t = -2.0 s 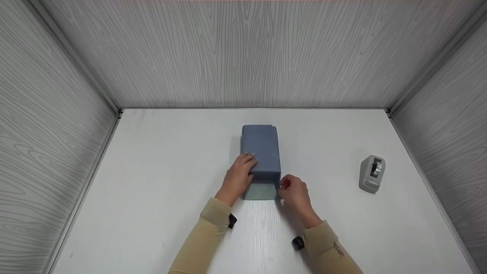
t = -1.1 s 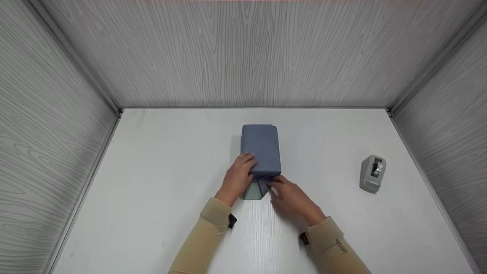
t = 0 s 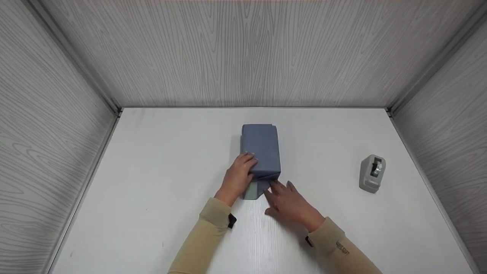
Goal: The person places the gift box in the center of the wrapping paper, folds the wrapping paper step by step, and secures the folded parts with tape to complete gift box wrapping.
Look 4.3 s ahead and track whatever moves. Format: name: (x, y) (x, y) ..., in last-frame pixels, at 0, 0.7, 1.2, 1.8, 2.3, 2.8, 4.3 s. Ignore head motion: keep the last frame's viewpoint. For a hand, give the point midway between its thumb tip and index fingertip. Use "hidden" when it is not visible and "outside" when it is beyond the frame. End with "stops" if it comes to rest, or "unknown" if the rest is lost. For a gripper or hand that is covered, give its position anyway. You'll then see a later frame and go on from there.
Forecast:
left hand: (252, 164) (251, 164) (252, 164) (252, 163) (252, 163) (252, 164) (242, 159)
right hand: (262, 197) (254, 213) (265, 193) (258, 205) (254, 207) (274, 168) (269, 165)

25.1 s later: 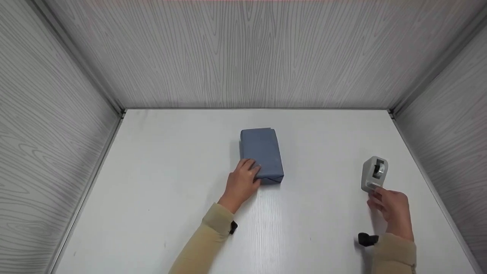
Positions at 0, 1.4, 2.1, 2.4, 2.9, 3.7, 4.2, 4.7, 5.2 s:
strip of clear tape: (374, 186) (375, 190) (353, 191) (321, 195) (282, 195) (265, 183) (265, 181) (265, 178) (265, 176)
right hand: (373, 187) (374, 192) (350, 191) (318, 191) (278, 191) (262, 181) stops

